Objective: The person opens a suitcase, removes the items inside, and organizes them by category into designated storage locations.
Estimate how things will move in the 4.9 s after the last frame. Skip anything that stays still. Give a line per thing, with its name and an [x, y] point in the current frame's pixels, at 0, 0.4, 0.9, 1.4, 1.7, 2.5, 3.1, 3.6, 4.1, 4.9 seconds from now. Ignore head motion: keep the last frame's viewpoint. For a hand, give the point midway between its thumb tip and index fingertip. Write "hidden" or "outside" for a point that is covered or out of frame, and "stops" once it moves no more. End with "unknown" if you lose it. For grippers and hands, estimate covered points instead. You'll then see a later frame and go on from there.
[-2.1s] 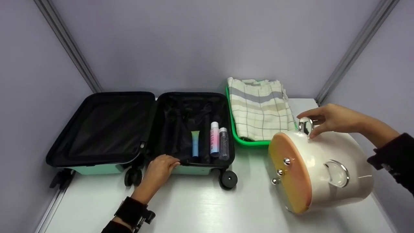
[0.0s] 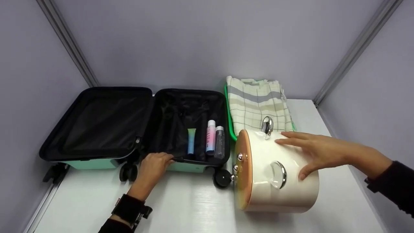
blue-green tube: [191, 142] [191, 142] [191, 142] [191, 142] [191, 142] [191, 142] [191, 142] [191, 140] [196, 123] [247, 137]

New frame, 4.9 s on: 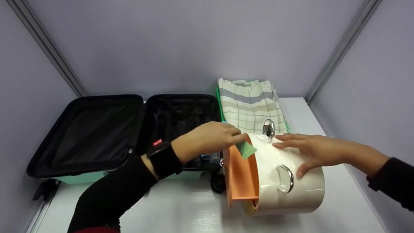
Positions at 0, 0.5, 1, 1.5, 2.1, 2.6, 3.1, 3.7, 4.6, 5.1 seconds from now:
blue-green tube: [241, 144] [240, 166] [236, 170] [236, 170] hidden hidden hidden hidden hidden hidden
clear bottle with white cap: [215, 157] [215, 157] [215, 157] [215, 157] [215, 157] [215, 157] [215, 157] [215, 157] [215, 157] [215, 148]
left hand: [237, 139] [241, 168] [239, 156] [221, 163] [243, 162] [241, 168] [240, 172] [225, 164] [216, 140] [216, 144]

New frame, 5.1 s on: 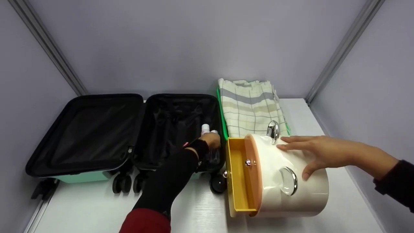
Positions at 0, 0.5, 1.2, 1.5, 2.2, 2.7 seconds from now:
clear bottle with white cap: [215, 149] [211, 146] [228, 126] [241, 152] [238, 166] hidden
left hand: [215, 144] [213, 144] [228, 124] [237, 144] [238, 165] unknown

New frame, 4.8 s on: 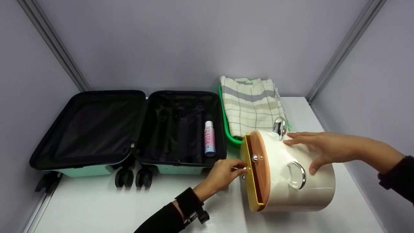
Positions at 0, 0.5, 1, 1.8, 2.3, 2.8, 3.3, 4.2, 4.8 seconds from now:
pink and blue spray can: [210, 138] [210, 138] [210, 138] [210, 138] [210, 138] [210, 140] [210, 131] [240, 159] [241, 177]
left hand: [248, 167] [251, 172] [241, 176] [218, 155] [210, 128] [214, 130] [211, 130] [240, 155] [244, 174]

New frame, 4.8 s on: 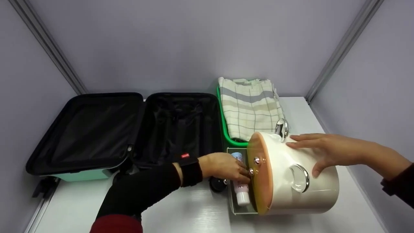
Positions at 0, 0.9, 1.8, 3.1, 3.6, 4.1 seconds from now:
left hand: [244, 177] [240, 176] [227, 180] [252, 173] [263, 178] unknown
right hand: [299, 158] [300, 158] [299, 158] [298, 147] [283, 123] unknown

